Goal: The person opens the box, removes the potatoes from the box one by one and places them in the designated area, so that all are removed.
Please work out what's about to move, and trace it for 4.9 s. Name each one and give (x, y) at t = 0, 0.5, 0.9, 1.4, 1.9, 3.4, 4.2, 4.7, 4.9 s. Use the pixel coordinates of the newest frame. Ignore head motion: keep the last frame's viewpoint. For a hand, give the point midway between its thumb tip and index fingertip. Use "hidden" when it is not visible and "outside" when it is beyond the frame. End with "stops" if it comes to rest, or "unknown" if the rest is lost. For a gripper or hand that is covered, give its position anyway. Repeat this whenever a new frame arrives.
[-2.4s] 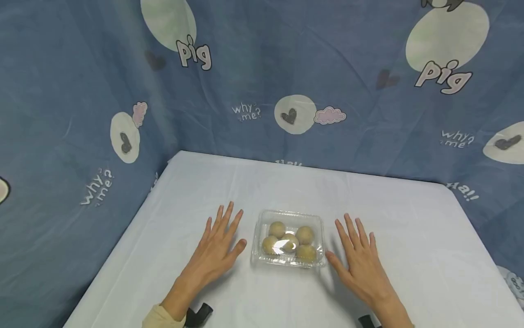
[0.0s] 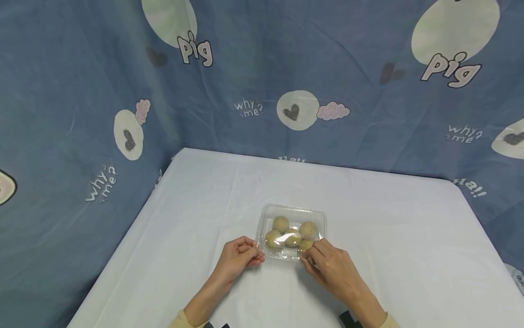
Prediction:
left hand: (251, 249) (252, 250) (253, 248) (254, 248) (254, 240) (256, 235) stops
right hand: (296, 257) (300, 254) (308, 236) (309, 221) (315, 227) (300, 250) (299, 252) (297, 250) (296, 247)

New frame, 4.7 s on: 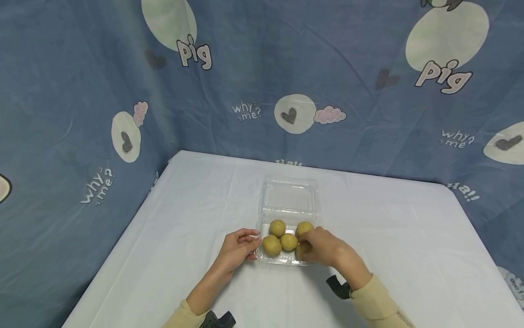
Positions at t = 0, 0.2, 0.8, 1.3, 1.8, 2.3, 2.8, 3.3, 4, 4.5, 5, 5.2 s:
small yellow potato: (303, 251) (303, 250) (303, 246) (305, 241) (310, 239) (317, 236) (326, 234) (334, 233) (341, 233) (349, 235) (355, 236) (357, 238)
right hand: (292, 251) (291, 248) (291, 243) (295, 237) (300, 234) (307, 231) (317, 230) (326, 228) (332, 229) (340, 230) (346, 231) (347, 232)

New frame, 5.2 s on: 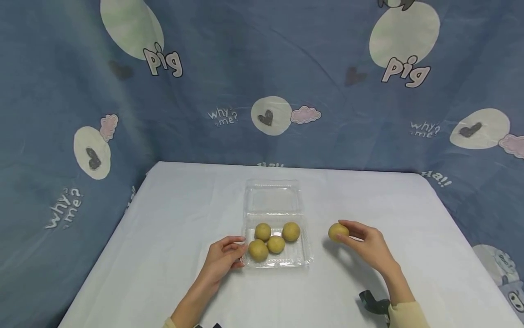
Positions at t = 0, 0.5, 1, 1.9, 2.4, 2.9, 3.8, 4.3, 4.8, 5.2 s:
small yellow potato: (339, 233) (347, 234) (353, 234) (354, 232) stops
right hand: (329, 228) (338, 228) (344, 228) (345, 226) (344, 226) (346, 225) (356, 229) (354, 238) (347, 242) (341, 241)

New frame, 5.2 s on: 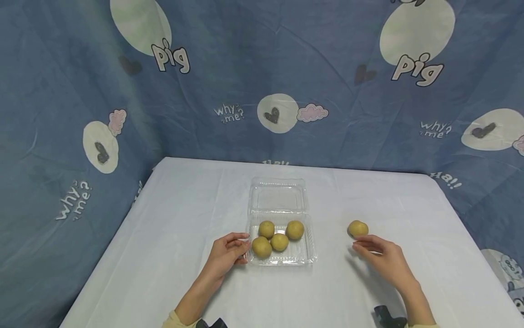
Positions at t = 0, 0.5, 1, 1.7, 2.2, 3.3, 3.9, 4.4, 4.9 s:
right hand: (345, 241) (340, 239) (335, 237) (328, 235) (322, 236) (306, 233) (300, 231) (295, 228) (292, 227)

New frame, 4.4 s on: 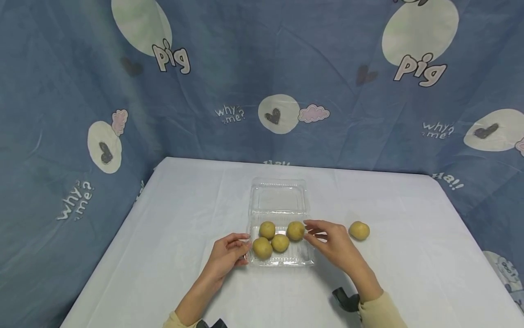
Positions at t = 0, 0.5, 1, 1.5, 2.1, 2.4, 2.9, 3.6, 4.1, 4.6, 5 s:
right hand: (296, 229) (292, 228) (289, 227) (287, 227) (284, 231) (282, 233) (280, 235) (280, 235) (282, 235) (287, 232) (291, 229)

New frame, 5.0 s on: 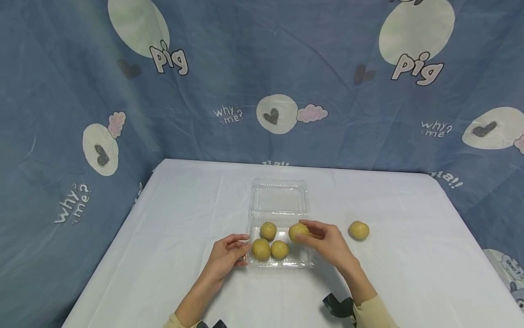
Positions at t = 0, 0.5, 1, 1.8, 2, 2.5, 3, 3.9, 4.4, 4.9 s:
small yellow potato: (299, 233) (301, 233) (307, 235) (317, 238) (319, 239) (323, 239) (330, 243) (339, 246) (342, 248) (349, 250)
right hand: (290, 229) (293, 229) (299, 230) (309, 233) (311, 234) (315, 234) (322, 236) (331, 240) (334, 241) (342, 242)

